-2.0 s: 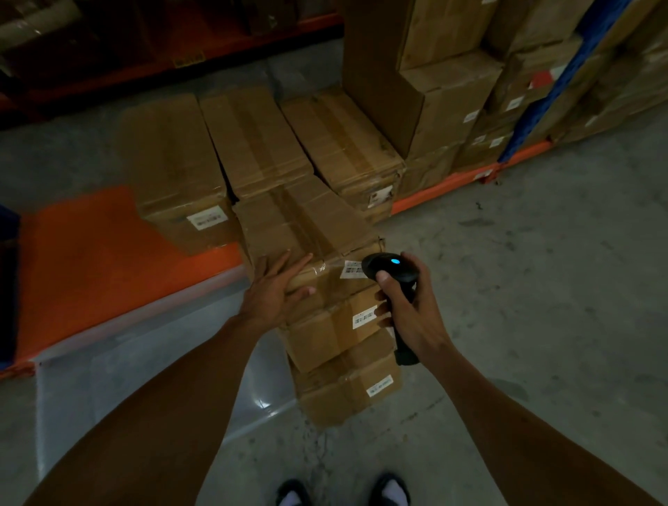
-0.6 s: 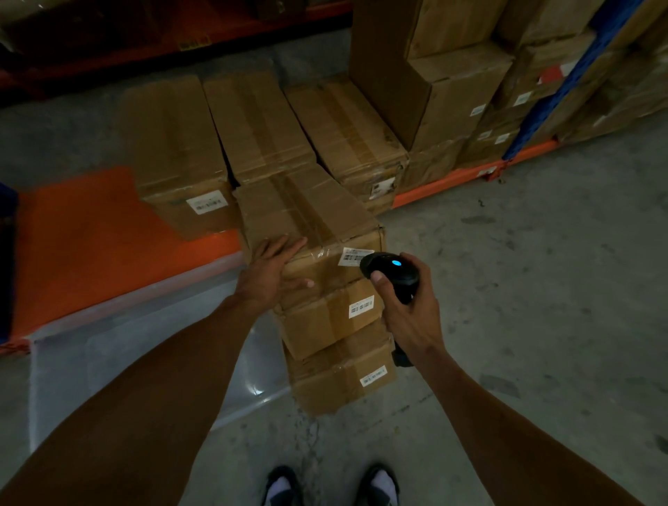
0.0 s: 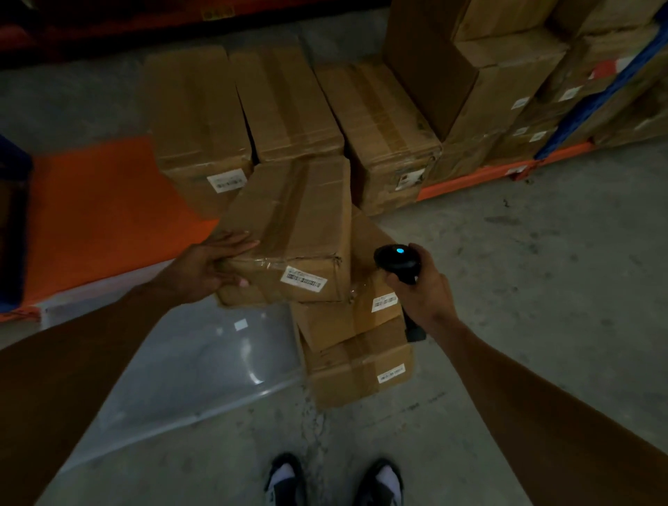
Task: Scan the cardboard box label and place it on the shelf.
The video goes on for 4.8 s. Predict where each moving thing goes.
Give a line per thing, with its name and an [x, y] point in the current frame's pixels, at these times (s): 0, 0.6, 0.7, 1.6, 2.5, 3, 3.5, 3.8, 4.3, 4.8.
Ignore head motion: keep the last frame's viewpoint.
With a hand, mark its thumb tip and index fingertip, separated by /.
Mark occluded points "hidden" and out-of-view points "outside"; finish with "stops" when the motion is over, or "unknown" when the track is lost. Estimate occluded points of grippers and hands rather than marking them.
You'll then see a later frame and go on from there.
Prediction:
black handheld barcode scanner: [404, 284] [379, 262] [382, 262] [385, 267] stops
flat cardboard box with slanted label: [289, 232] [287, 230] [288, 230] [283, 230] [249, 188] outside hidden hidden hidden hidden
left hand: [246, 286]/[257, 238] [247, 286]/[258, 238] [248, 287]/[258, 238] [250, 248]/[228, 215] [191, 186]/[171, 174] unknown
right hand: [388, 275]/[411, 246] [364, 261]/[386, 241] [367, 259]/[389, 238] [297, 242]/[328, 219] [296, 183]/[317, 152] unknown

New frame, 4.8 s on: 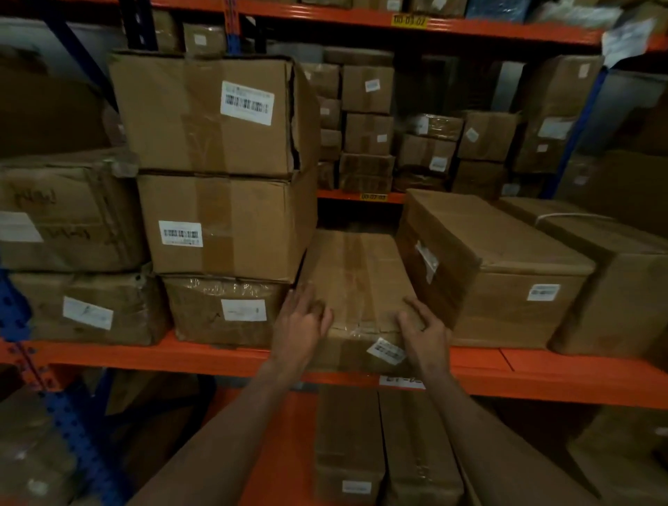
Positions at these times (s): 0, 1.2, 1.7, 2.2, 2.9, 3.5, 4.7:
left hand: [329, 308]/[322, 308] [355, 381]/[331, 340] outside outside outside outside outside
right hand: [400, 313]/[404, 296] [423, 372]/[438, 337] outside outside outside outside outside

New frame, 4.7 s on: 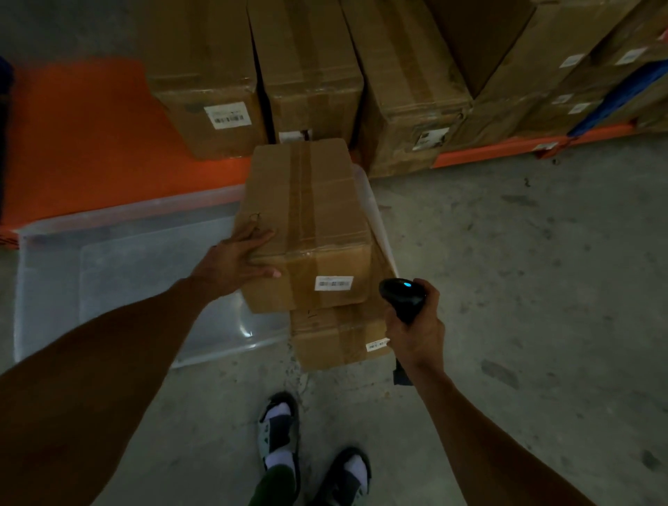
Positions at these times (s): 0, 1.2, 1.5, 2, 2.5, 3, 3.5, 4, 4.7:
black handheld barcode scanner: [403, 320] [384, 307] stops
taped cardboard box with barcode label: [305, 225] [264, 229] [262, 228] [263, 226] [239, 195] hidden hidden hidden hidden
left hand: [278, 276]/[274, 231] [246, 264]/[242, 230] [249, 256]/[229, 225] [245, 248]/[232, 226] [215, 213]/[198, 194] unknown
right hand: [389, 312]/[414, 282] [295, 244]/[326, 224] [298, 247]/[322, 222] [307, 250]/[318, 230] [318, 194]/[320, 184] unknown

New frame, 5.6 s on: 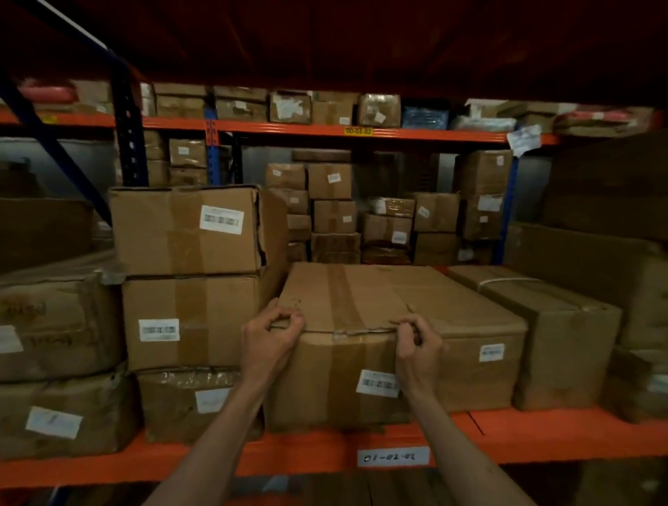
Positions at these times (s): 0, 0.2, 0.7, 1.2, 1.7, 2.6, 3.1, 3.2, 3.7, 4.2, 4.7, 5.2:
taped cardboard box with barcode label: [339, 346] [338, 338] [333, 325] [332, 321] [343, 329] hidden hidden hidden hidden hidden hidden hidden
left hand: [300, 317]/[304, 316] [299, 312]/[303, 308] [292, 298]/[292, 304] [296, 294]/[290, 299] [352, 399]/[321, 360] outside outside outside outside outside outside outside
right hand: [403, 323]/[389, 326] [390, 302]/[405, 294] [375, 298]/[377, 292] [373, 296]/[376, 291] [396, 362]/[407, 334] outside outside outside outside outside outside outside

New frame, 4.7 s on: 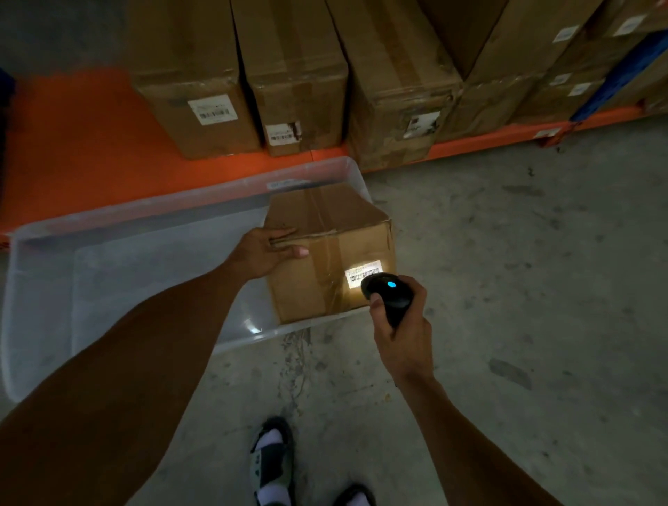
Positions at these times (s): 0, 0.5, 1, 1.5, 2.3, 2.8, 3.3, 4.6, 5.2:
black handheld barcode scanner: [394, 315] [388, 316] [363, 313] [330, 320] [334, 280] [329, 274] [330, 279] hidden hidden
taped cardboard box with barcode label: [329, 252] [325, 255] [276, 276] [218, 301] [233, 286] [241, 304] [247, 320] [218, 318] hidden
left hand: [310, 253]/[301, 228] [304, 256]/[297, 231] [236, 281]/[236, 261] [170, 320]/[166, 299] [206, 337]/[200, 323] [211, 336]/[208, 314] [208, 326]/[204, 318] [165, 310]/[141, 284] unknown
right hand: [376, 298]/[399, 278] [372, 296]/[394, 275] [353, 287]/[374, 274] [319, 294]/[342, 279] [327, 272]/[344, 250] [324, 264]/[337, 244] [322, 264]/[340, 248] [269, 299]/[272, 272] unknown

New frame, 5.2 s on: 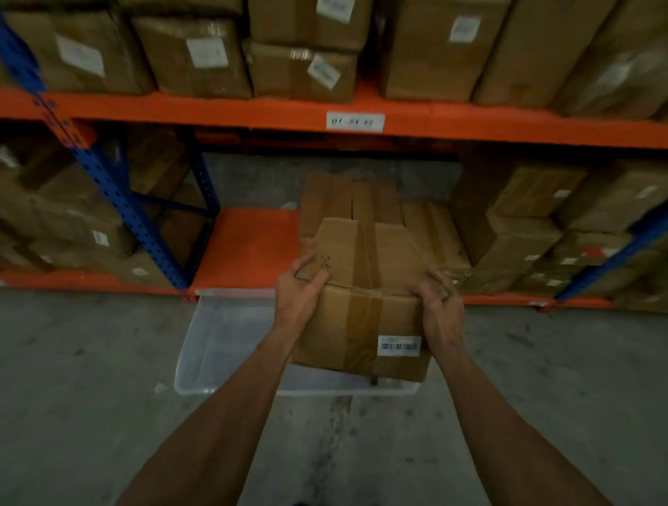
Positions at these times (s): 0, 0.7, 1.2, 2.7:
taped cardboard box with barcode label: [364, 299] [472, 90] outside outside
left hand: [326, 272]/[315, 255] [402, 4]/outside outside outside
right hand: [417, 283]/[423, 264] [658, 40]/outside outside outside

